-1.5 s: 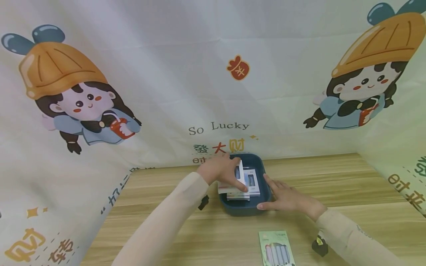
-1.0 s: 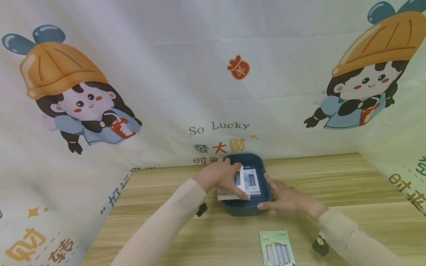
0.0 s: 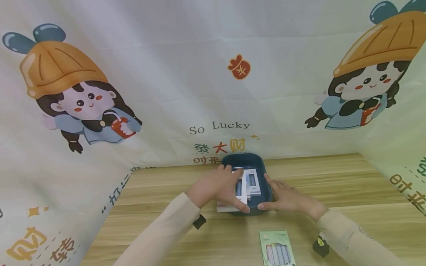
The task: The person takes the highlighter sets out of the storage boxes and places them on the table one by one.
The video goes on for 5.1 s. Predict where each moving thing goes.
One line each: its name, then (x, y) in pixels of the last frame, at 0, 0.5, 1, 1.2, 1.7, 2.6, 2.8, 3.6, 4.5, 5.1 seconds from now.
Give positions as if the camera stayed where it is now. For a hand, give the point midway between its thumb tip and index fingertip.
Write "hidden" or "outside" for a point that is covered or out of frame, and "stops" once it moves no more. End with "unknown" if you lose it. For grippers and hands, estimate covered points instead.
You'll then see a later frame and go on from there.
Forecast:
white highlighter box with red logo: (232, 192) (232, 196) (231, 202) (231, 205) (231, 211) (233, 223) (234, 226) (236, 236) (240, 243) (243, 248)
left hand: (238, 186) (238, 189) (237, 194) (237, 197) (238, 202) (240, 214) (241, 217) (244, 228) (246, 237) (246, 239)

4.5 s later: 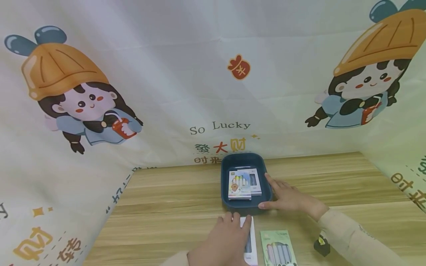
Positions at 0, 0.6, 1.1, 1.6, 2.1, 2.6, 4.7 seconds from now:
white highlighter box with red logo: (241, 242) (244, 247) (246, 249) (247, 250) (248, 251) (248, 251) hidden

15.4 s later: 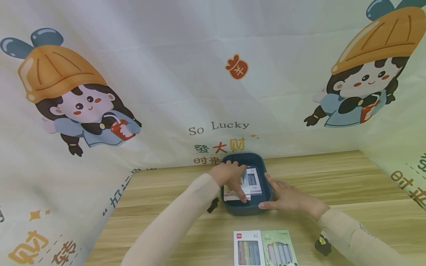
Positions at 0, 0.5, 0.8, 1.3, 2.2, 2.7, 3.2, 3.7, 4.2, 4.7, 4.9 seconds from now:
highlighter box with orange cartoon animal: (236, 184) (232, 186) (231, 187) (228, 190) (222, 197) (220, 204) (216, 207) (214, 211) (212, 218) (210, 222) (209, 224)
left hand: (239, 178) (235, 179) (234, 180) (231, 184) (226, 191) (225, 196) (222, 200) (219, 203) (218, 210) unknown

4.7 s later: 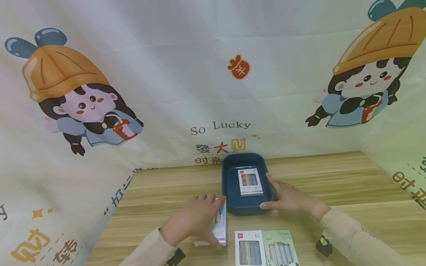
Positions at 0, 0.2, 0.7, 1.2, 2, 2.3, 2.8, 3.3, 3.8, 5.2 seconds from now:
highlighter box with orange cartoon animal: (211, 222) (210, 223) (210, 231) (211, 234) (212, 239) (211, 240) (211, 243) (212, 246) (212, 249) (215, 254)

